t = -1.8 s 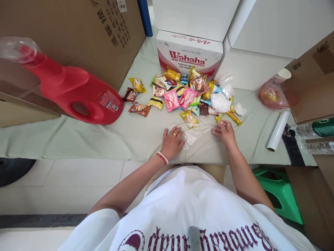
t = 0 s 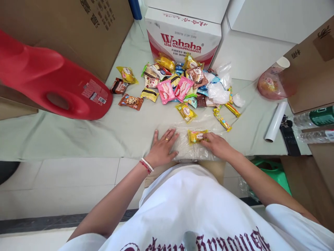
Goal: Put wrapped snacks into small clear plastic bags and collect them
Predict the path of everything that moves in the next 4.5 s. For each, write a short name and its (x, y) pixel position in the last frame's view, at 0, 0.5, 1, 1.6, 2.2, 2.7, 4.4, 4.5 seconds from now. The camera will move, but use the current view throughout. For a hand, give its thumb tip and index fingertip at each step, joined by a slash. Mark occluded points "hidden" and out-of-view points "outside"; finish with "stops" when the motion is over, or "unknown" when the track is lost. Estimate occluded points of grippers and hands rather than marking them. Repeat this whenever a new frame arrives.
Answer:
clear plastic bag: (194, 145) (191, 151) (194, 145) (194, 135) (185, 138) (204, 133) (277, 89) (278, 89)
yellow wrapped cake: (197, 137) (192, 136) (195, 136) (195, 136) (194, 136) (202, 132) (277, 90) (278, 89)
left hand: (177, 152)/(180, 134) (171, 155)/(175, 138) (172, 148)/(172, 153) (171, 131)/(165, 121) (168, 134)/(169, 132) (196, 134)/(199, 133) unknown
right hand: (208, 147)/(203, 146) (196, 142)/(193, 132) (214, 148)/(210, 148) (192, 115)/(192, 103) (202, 146)/(190, 143) (207, 134)/(207, 126) (285, 84)/(287, 89) (286, 84)/(289, 88)

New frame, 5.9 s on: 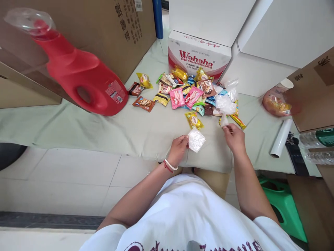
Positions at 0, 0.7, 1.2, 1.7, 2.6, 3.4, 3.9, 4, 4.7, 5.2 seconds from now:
clear plastic bag: (224, 121) (203, 141) (202, 140) (199, 144) (200, 144) (201, 151) (210, 154) (207, 152) (207, 141) (204, 151)
clear plastic bag: (196, 140) (187, 135) stops
left hand: (191, 136)/(190, 144) (190, 142)/(187, 136) (197, 145)/(197, 145) (201, 146)/(197, 147) (197, 150)/(192, 154) (195, 147)/(190, 150) (195, 151)/(193, 144) (204, 159)/(203, 144) (195, 142)/(196, 141) (208, 137)/(202, 137)
right hand: (224, 127)/(225, 127) (202, 145)/(203, 145) (205, 144)/(205, 144) (204, 149)/(205, 148) (208, 142)/(209, 144) (210, 150)/(212, 145) (214, 142)/(214, 146) (212, 141)/(210, 146) (206, 148)/(207, 160) (200, 154)/(200, 161)

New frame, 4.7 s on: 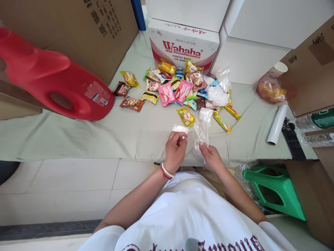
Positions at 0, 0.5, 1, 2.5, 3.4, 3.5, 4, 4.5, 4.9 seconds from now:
clear plastic bag: (200, 136) (199, 146) (199, 143) (201, 147) (203, 143) (200, 144) (201, 139) (204, 136) (198, 137)
left hand: (187, 138)/(189, 137) (201, 131)/(195, 131) (198, 135)/(197, 137) (208, 147)/(204, 150) (182, 134)/(180, 140) (174, 133)/(173, 138) (184, 131)/(181, 136) (195, 135)/(191, 135) (176, 140)/(173, 139)
right hand: (200, 142)/(202, 155) (195, 149)/(196, 156) (205, 133)/(204, 132) (211, 128)/(211, 132) (223, 128)/(223, 133) (225, 128)/(226, 133) (219, 121)/(223, 126) (217, 128)/(220, 130) (225, 124)/(225, 128)

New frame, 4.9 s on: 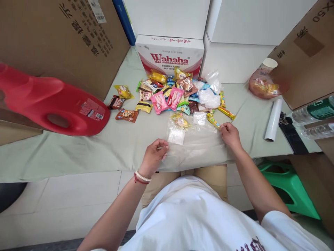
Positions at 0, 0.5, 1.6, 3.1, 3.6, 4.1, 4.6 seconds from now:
brown and white snack packet: (186, 86) (186, 86) (199, 82) (193, 145) (193, 145) (191, 146) (195, 142)
left hand: (171, 147)/(168, 146) (183, 150)/(184, 141) (179, 154)/(173, 136) (172, 139)/(168, 139) (172, 138)/(169, 137) (169, 146)/(170, 146) (191, 143)/(190, 135)
right hand: (220, 126)/(220, 129) (210, 121)/(211, 119) (194, 93)/(198, 83) (213, 128)/(212, 127) (192, 134)/(189, 134) (197, 156)/(184, 153) (208, 142)/(208, 137)

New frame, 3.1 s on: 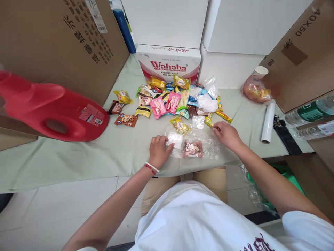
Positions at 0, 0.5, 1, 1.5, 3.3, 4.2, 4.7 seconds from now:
clear plastic bag: (198, 145) (188, 144) (190, 149) (198, 145) (254, 80) stops
brown and white snack packet: (193, 149) (193, 149) (190, 149) (195, 145) (254, 80) stops
clear plastic bag: (175, 140) (175, 140) (175, 140) (175, 140) (173, 140) (178, 144) (186, 151)
folded clear plastic bag: (198, 122) (198, 122) (198, 122) (198, 122) (198, 122) (204, 126) (197, 124)
left hand: (172, 143)/(168, 143) (172, 142)/(169, 141) (170, 149)/(171, 149) (190, 146)/(189, 138) (166, 141)/(163, 139) (169, 148)/(171, 147) (178, 149)/(180, 147)
right hand: (212, 131)/(211, 130) (192, 137)/(188, 137) (197, 159)/(184, 156) (207, 145)/(207, 139) unknown

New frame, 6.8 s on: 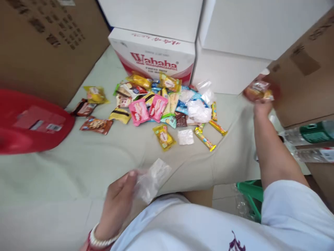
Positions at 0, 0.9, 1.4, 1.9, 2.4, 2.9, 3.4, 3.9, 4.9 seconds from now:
clear plastic bag: (151, 181) (155, 184) (167, 168) (193, 183) (181, 184) (163, 180) (176, 190) (173, 182) (173, 172)
translucent red bowl: (262, 91) (260, 99) stops
left hand: (135, 173)/(143, 177) (129, 178)/(131, 181) (160, 177)/(162, 171) (173, 194)/(177, 187) (171, 180)/(170, 182) (131, 171)/(131, 174) (148, 187)/(158, 185) (161, 181)/(167, 179) (145, 175)/(154, 174)
right hand: (254, 94)/(252, 97) (162, 165)/(171, 161) (172, 167)/(183, 161) (206, 155)/(210, 152) (173, 187)/(178, 180) (194, 172)/(198, 168) (190, 183)/(193, 157) (187, 161)/(187, 160) (189, 155)/(189, 156)

